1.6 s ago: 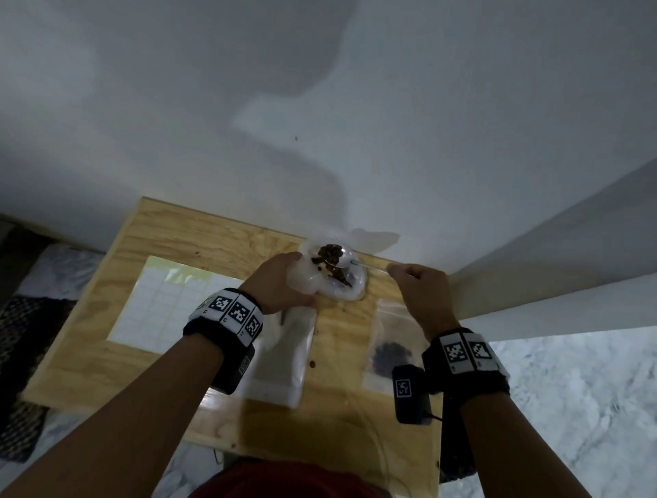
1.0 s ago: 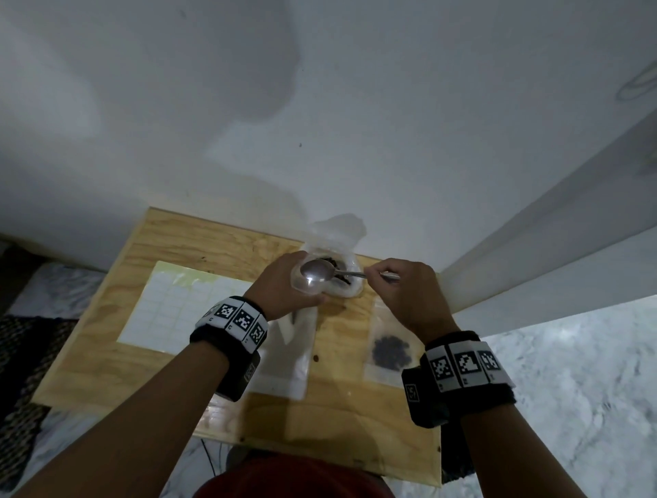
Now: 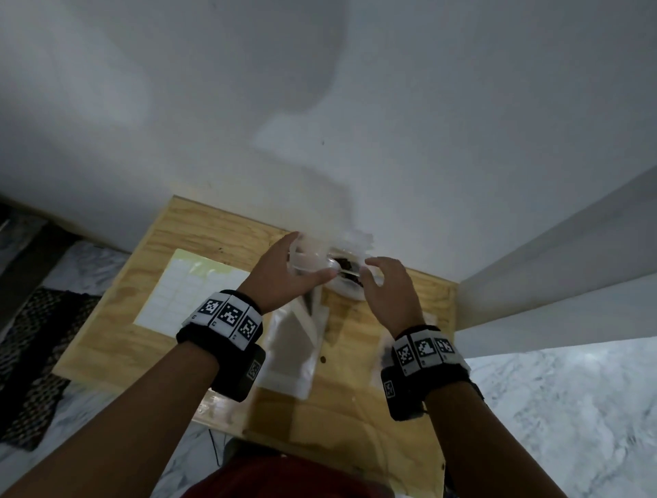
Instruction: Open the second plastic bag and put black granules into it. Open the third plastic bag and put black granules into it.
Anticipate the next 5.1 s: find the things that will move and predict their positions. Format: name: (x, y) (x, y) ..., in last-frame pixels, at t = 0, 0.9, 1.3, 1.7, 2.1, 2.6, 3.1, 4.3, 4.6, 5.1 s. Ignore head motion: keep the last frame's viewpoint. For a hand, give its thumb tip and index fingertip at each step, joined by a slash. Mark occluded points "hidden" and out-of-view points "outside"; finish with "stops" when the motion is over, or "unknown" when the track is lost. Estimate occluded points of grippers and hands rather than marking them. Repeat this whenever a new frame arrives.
clear zip bag: (311, 270) (306, 284) (248, 337) (205, 369) (217, 424) (387, 473) (434, 414) (393, 352) stops
clear zip bag: (293, 354) (293, 354) (293, 354) (293, 354) (293, 354) (293, 354) (293, 354) (294, 343) (295, 343) (284, 343)
left hand: (340, 267)/(308, 233) (311, 178)/(313, 190) (322, 192)/(326, 206) (327, 216)/(330, 220) (321, 255)/(327, 263) (374, 346)/(361, 362) (379, 359)/(369, 368) (289, 358)/(271, 330) (289, 353)/(272, 328) (269, 313)/(260, 321)
right hand: (363, 267)/(364, 260) (389, 225)/(381, 222) (390, 210)/(379, 216) (361, 225)/(352, 238) (374, 273)/(361, 274) (421, 366)/(409, 377) (419, 361)/(421, 375) (312, 333)/(323, 305) (315, 315)/(327, 301) (309, 308)/(313, 310)

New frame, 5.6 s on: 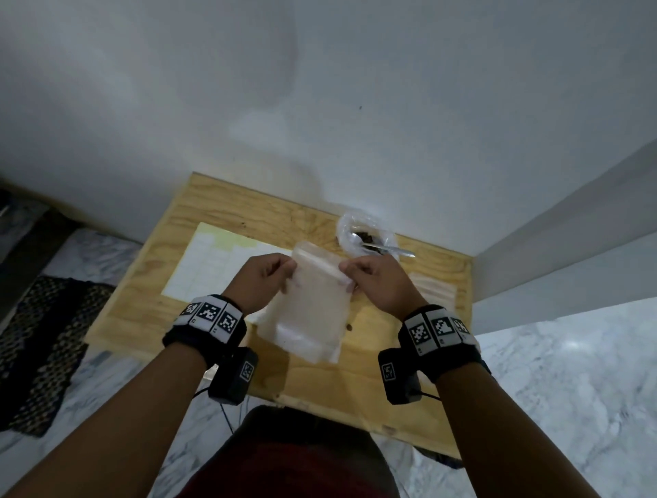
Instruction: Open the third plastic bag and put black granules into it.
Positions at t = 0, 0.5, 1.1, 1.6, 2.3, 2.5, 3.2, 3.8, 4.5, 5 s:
clear zip bag: (310, 302) (305, 303) (308, 258) (321, 269) (354, 255) (356, 249) (358, 230) (356, 230) (345, 243) (336, 255)
left hand: (293, 261)/(295, 279) (304, 257)/(295, 276) (306, 226)/(316, 244) (327, 229)/(318, 250) (356, 227)/(355, 244) (357, 225)/(356, 241) (356, 237)/(348, 253) (362, 238)/(351, 249) (366, 263)/(355, 210) (357, 272)/(340, 235)
right hand: (343, 262)/(338, 269) (332, 272)/(335, 272) (314, 245)/(316, 243) (319, 250)/(321, 246) (368, 233)/(355, 248) (361, 234)/(355, 242) (350, 247)/(358, 228) (347, 249)/(358, 238) (364, 221)/(361, 230) (392, 249)/(400, 248)

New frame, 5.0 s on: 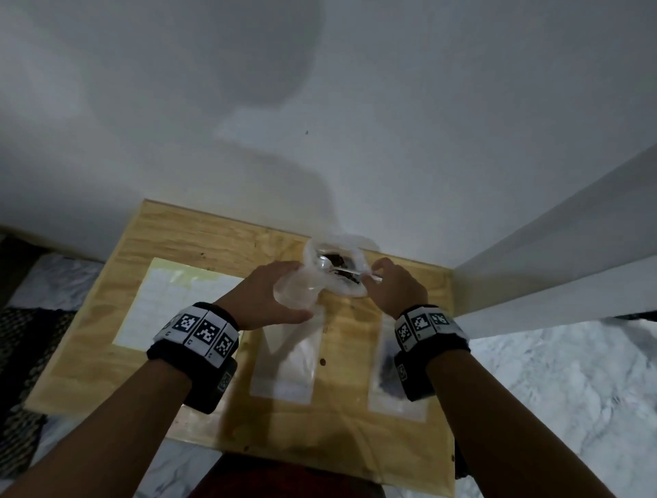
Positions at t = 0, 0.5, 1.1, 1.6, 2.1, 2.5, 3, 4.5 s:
metal spoon: (350, 271) (364, 272) (363, 279) (362, 272) (376, 280) (384, 286) (383, 289) (367, 274)
clear zip bag: (296, 295) (311, 287) (314, 289) (312, 285) (328, 281) (338, 286) (344, 289) (314, 283)
left hand: (318, 316)/(302, 266) (325, 297)/(321, 257) (330, 301)/(320, 261) (333, 296)/(319, 261) (350, 298)/(327, 258) (361, 304)/(336, 263) (360, 307)/(340, 278) (334, 295)/(317, 262)
right hand: (363, 274)/(372, 270) (380, 270)/(386, 288) (375, 281)/(370, 300) (371, 275)/(363, 288) (402, 293)/(394, 287) (411, 307)/(403, 298) (408, 311)/(403, 299) (376, 269)/(383, 286)

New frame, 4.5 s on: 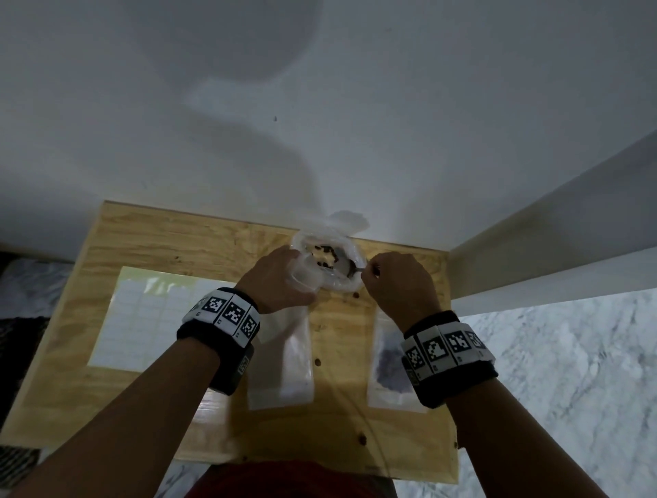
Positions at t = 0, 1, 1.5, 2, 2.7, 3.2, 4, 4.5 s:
metal spoon: (358, 269) (336, 270) (354, 276) (371, 263) (359, 277) (373, 284) (357, 281) (343, 267)
clear zip bag: (301, 284) (301, 282) (300, 283) (312, 289) (314, 293) (304, 276) stops
left hand: (323, 299)/(304, 259) (321, 298)/(311, 263) (320, 298)/(306, 261) (336, 311)/(316, 272) (341, 306)/(332, 279) (329, 296)/(304, 254) (327, 296)/(306, 273) (322, 292)/(303, 266)
right hand: (368, 263)/(377, 281) (344, 267)/(336, 279) (372, 278)/(364, 282) (398, 266)/(390, 270) (379, 276)/(376, 288) (388, 278)/(386, 295) (373, 278)/(360, 280) (355, 267)/(349, 284)

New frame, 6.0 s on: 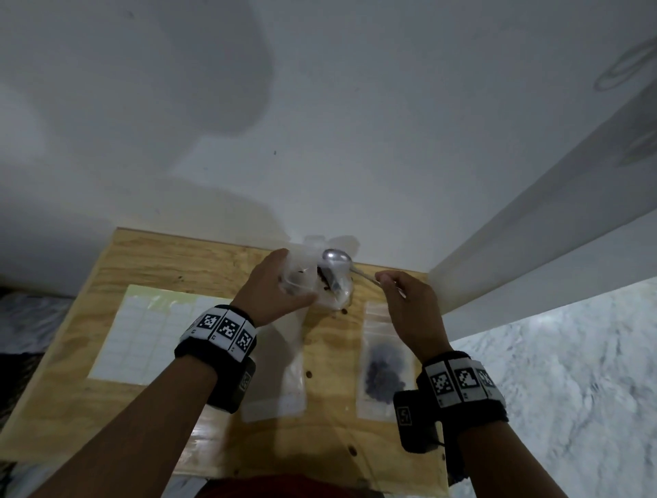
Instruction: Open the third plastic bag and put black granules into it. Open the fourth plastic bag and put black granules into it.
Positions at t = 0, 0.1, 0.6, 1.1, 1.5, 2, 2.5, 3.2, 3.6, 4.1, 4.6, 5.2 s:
metal spoon: (360, 272) (351, 283) (325, 279) hidden hidden hidden hidden hidden hidden (324, 276) stops
clear zip bag: (299, 276) (294, 272) (278, 271) (281, 266) (296, 274) (308, 315) (311, 324) (311, 333) (397, 400) (408, 414) (395, 375) (399, 376)
left hand: (318, 296)/(300, 266) (313, 288)/(291, 251) (299, 281)/(271, 242) (302, 251)/(263, 218) (273, 206)/(271, 212) (288, 218)/(290, 235) (299, 230)/(308, 240) (313, 262)/(318, 267) (368, 313)/(365, 328) (367, 386)/(361, 396) (366, 355)/(361, 365) (379, 349)/(367, 332)
right hand: (384, 275)/(375, 277) (370, 280)/(363, 286) (330, 283)/(333, 278) (303, 280)/(307, 258) (344, 242)/(341, 246) (370, 232)/(359, 233) (363, 231)/(355, 248) (339, 268)/(333, 274) (418, 320)/(414, 336) (414, 374)/(422, 391) (403, 351)/(411, 359) (409, 348)/(415, 327)

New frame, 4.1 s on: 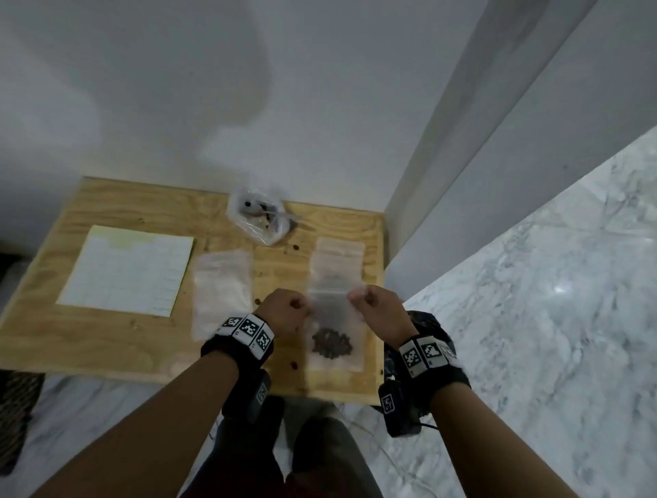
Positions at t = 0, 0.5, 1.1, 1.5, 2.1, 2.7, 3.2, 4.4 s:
clear zip bag: (335, 323) (332, 296) (336, 296) (318, 297) stops
clear zip bag: (222, 294) (222, 294) (222, 294) (222, 294) (227, 293) (212, 295) (177, 210) (152, 210)
left hand: (308, 307)/(304, 317) (313, 283)/(308, 292) (324, 276)/(315, 263) (238, 281)/(219, 261) (219, 299)/(206, 287) (206, 275)/(192, 264) (163, 185)/(152, 190) (152, 166)/(152, 190)
right hand: (349, 293)/(358, 309) (348, 278)/(358, 287) (354, 276)/(363, 259) (297, 265)/(299, 255) (236, 271)/(252, 258) (229, 258)/(235, 255) (202, 186)/(203, 187) (158, 177)/(151, 199)

